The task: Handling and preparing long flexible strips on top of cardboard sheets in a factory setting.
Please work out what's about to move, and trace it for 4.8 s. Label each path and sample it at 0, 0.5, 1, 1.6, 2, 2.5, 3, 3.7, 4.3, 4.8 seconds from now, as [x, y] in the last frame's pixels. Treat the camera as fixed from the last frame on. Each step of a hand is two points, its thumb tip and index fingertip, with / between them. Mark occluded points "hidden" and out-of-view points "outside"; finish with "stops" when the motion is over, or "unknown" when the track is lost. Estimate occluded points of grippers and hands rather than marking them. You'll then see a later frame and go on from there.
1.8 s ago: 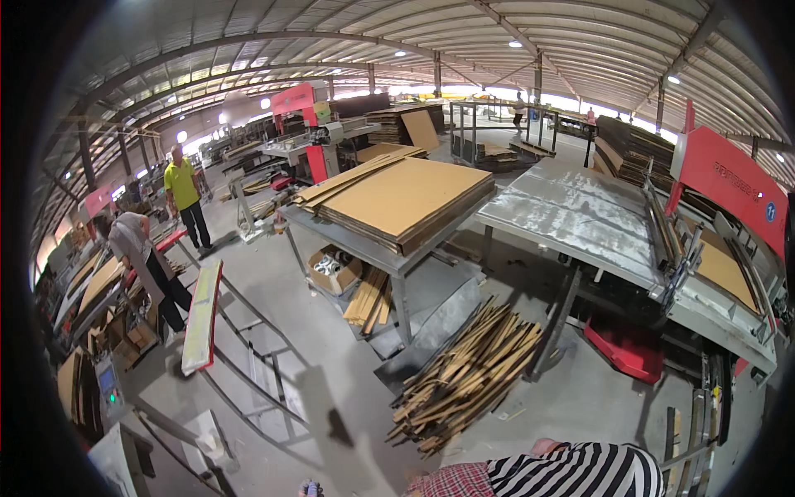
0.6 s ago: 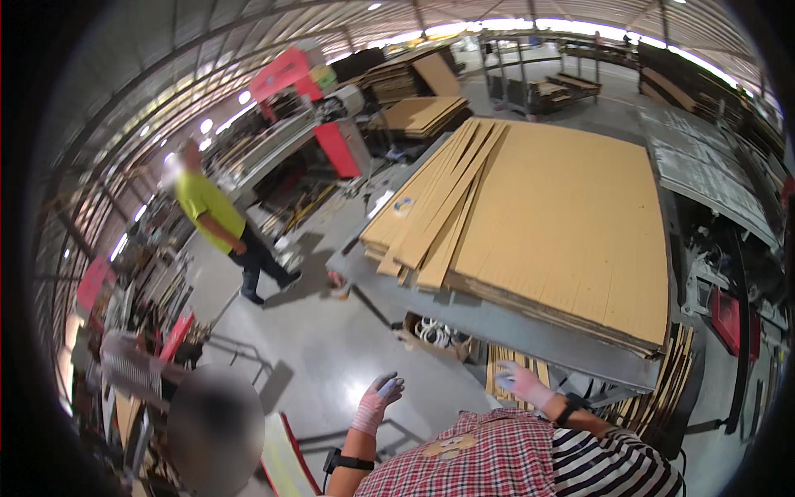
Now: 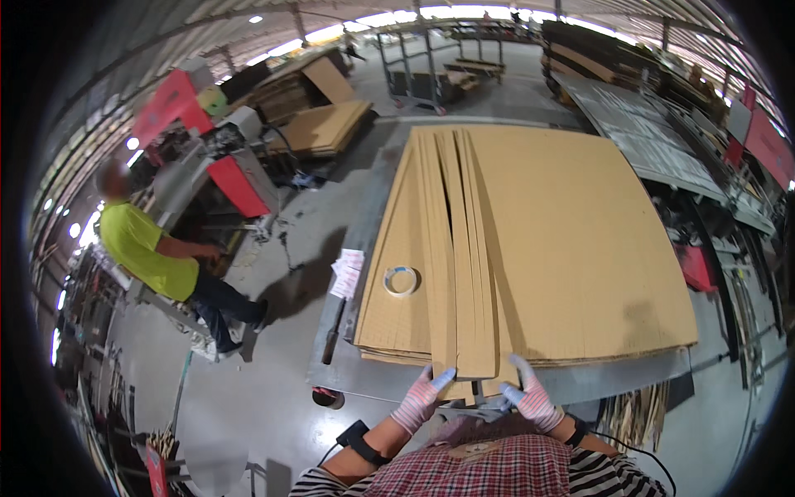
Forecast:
long knife with dark handle: [333, 333] [333, 333] [327, 320] [345, 337] [370, 388] [349, 369] [327, 349] [356, 340] [358, 340] [359, 347]
loose bundle of tan and black strips: [460, 248] [522, 206] [527, 180] stops
left hand: [456, 374]/[453, 361] [548, 339]/[532, 326] [326, 331]/[315, 325] [302, 332]/[314, 326] [350, 292]/[367, 269] [344, 288]/[370, 267] [335, 281]/[362, 262] stops
right hand: [504, 389]/[511, 360] [601, 340]/[608, 316] [493, 355]/[497, 339] [298, 343]/[313, 323] [318, 392]/[339, 386] [292, 364]/[308, 364] [271, 321]/[281, 329] [310, 320]/[320, 328] [317, 332]/[330, 341] [324, 347]/[340, 351]

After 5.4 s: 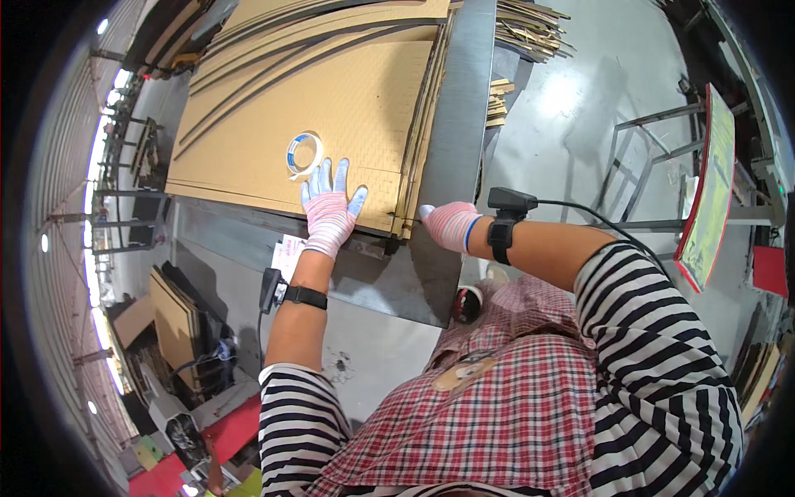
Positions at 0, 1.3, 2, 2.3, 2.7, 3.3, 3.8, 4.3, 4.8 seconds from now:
long knife with dark handle: [417, 221] [432, 228] [451, 232] [459, 179] [372, 84] stops
thick bunch of long offcut strips: hidden hidden hidden hidden [248, 221] [258, 207] [222, 187] [229, 211] [235, 220]
left hand: [363, 191]/[343, 159] [362, 192]/[342, 160] [361, 191]/[340, 160] [365, 188]/[341, 158] [378, 226]/[359, 206] [327, 260]/[341, 248] [366, 213]/[362, 211] [357, 200]/[364, 222] [358, 229]/[359, 213]
right hand: [438, 228]/[439, 221] [449, 231]/[451, 228] [472, 236]/[475, 231] [473, 192]/[473, 176] [352, 152]/[336, 125] [388, 209]/[364, 202] [399, 213]/[371, 202] [406, 205]/[370, 196] [391, 205]/[367, 202]

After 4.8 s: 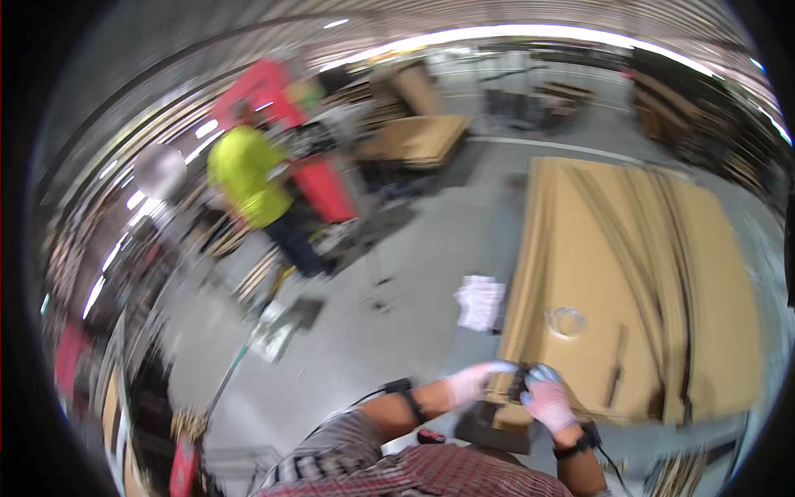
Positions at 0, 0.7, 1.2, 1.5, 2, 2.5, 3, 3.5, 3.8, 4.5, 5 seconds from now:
thick bunch of long offcut strips: [524, 283] [475, 400] hidden hidden hidden hidden hidden hidden hidden hidden hidden
pair of long thin offcut strips: hidden hidden hidden hidden hidden [556, 286] [538, 305] [539, 301] [537, 299] [540, 296] [542, 273]
left hand: [510, 374]/[521, 371] [466, 352]/[507, 372] outside outside [638, 493]/[640, 488] [489, 460]/[492, 457] [505, 393]/[521, 400] [520, 375]/[512, 366] [530, 366]/[516, 371] [529, 365]/[517, 367] [524, 365]/[526, 370]
right hand: [524, 393]/[528, 374] outside/[490, 490] outside unknown

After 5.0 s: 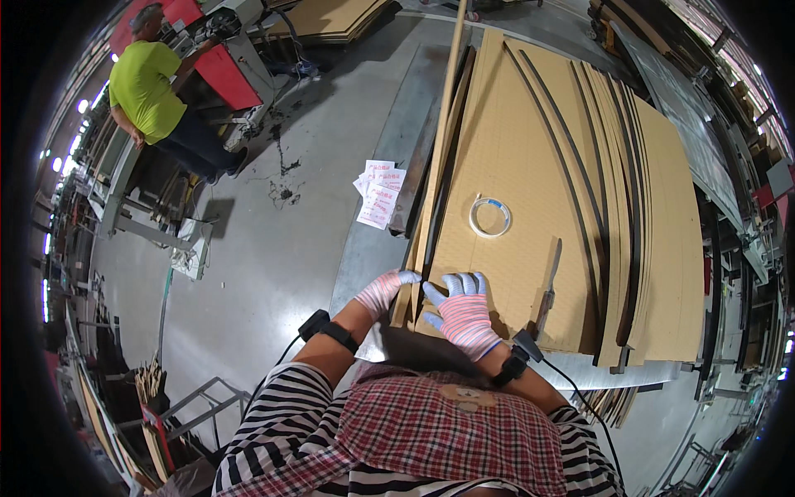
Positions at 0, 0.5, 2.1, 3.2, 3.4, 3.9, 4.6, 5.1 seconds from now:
pair of long thin offcut strips: [440, 162] [458, 182] [624, 438] hidden hidden hidden hidden hidden
single long thin offcut strip: hidden hidden [449, 157] [437, 196] [432, 197] [437, 181] [431, 186] [400, 199]
left hand: [419, 277]/[424, 281] [391, 350]/[405, 340] [398, 306]/[402, 301] [408, 307]/[412, 308] [399, 315]/[401, 309] [409, 315]/[410, 303] [413, 297]/[419, 285] [376, 369]/[386, 359]
right hand: [431, 315]/[431, 286] [441, 300]/[442, 279] [599, 455]/[605, 454] [463, 390]/[473, 375] [447, 376]/[452, 360] [413, 322]/[415, 293] [422, 264]/[429, 240] [427, 255]/[436, 233]

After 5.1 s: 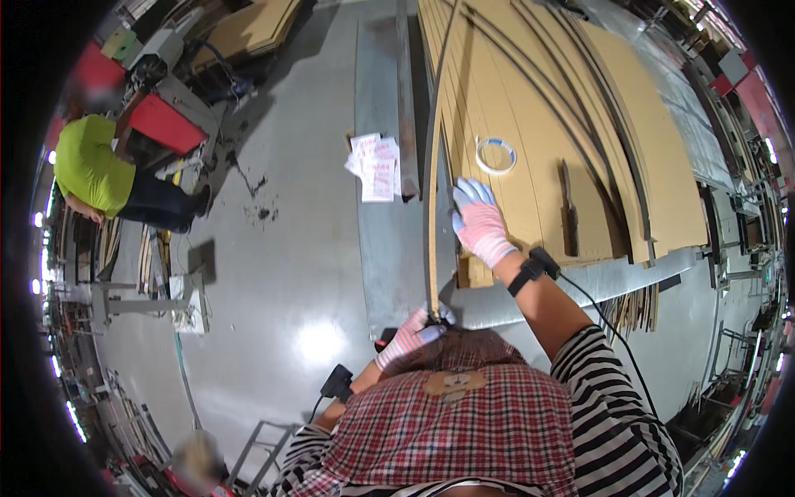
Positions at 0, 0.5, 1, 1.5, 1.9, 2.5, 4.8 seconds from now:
single long thin offcut strip: [432, 155] [681, 169] [696, 357] [665, 331] hidden hidden hidden
neat stack of cut tan strips: [460, 137] [460, 137] [460, 137] [460, 137] [472, 110] [462, 123] [468, 171]
left hand: [448, 331]/[453, 318] [441, 259]/[443, 240] [461, 215]/[461, 211] [435, 286]/[431, 282] [449, 238]/[455, 240] [456, 193]/[460, 201] [484, 219]/[459, 216]
right hand: [460, 206]/[460, 184] [611, 273]/[623, 243] [641, 381]/[646, 378] [666, 336]/[673, 333] [591, 355]/[592, 350] [588, 333]/[588, 328] [470, 334]/[476, 311]

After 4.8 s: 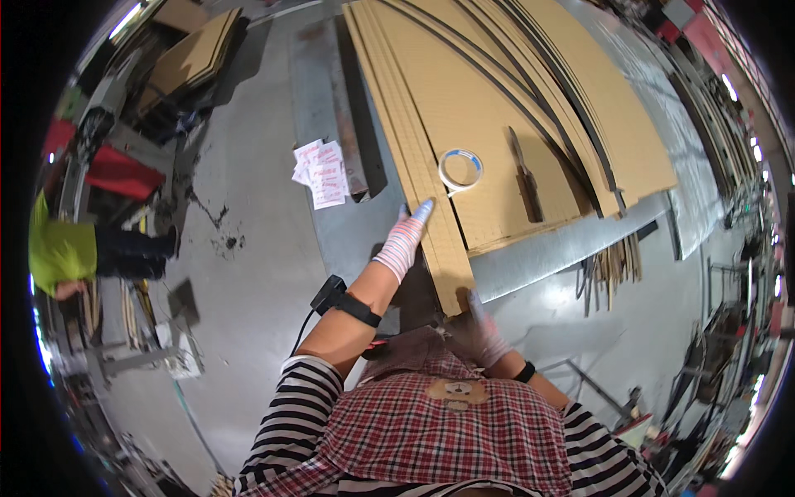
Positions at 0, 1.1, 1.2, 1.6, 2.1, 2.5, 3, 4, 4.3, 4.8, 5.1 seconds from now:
long knife with dark handle: [524, 175] [524, 175] [524, 175] [524, 175] [524, 175] [524, 175] [524, 175] [652, 185] [677, 216] [677, 210] [690, 202]
loose bundle of tan and black strips: [565, 87] [565, 87] [565, 87] [565, 87] [565, 87] [587, 112] [626, 127] [729, 156] stops
neat stack of cut tan strips: [407, 155] [396, 117] [397, 113] [398, 108] [381, 118] [381, 118] [381, 118] hidden hidden hidden hidden
left hand: [432, 200]/[409, 203] [429, 181]/[409, 172] [423, 167]/[402, 161] [411, 106]/[377, 96] [395, 108]/[373, 96] [608, 234]/[597, 221] [612, 213]/[603, 206] [682, 202]/[678, 190] [682, 200]/[679, 194] [661, 175]/[659, 170] [665, 176]/[658, 169]
right hand: [445, 319]/[445, 295] [446, 255]/[436, 255] [451, 281]/[446, 272] [536, 333]/[529, 334] [587, 282]/[594, 269] [615, 200]/[625, 181] [634, 206]/[640, 187] [692, 216]/[686, 196] [691, 223]/[683, 214] [685, 224]/[685, 217] [693, 220]/[691, 213]

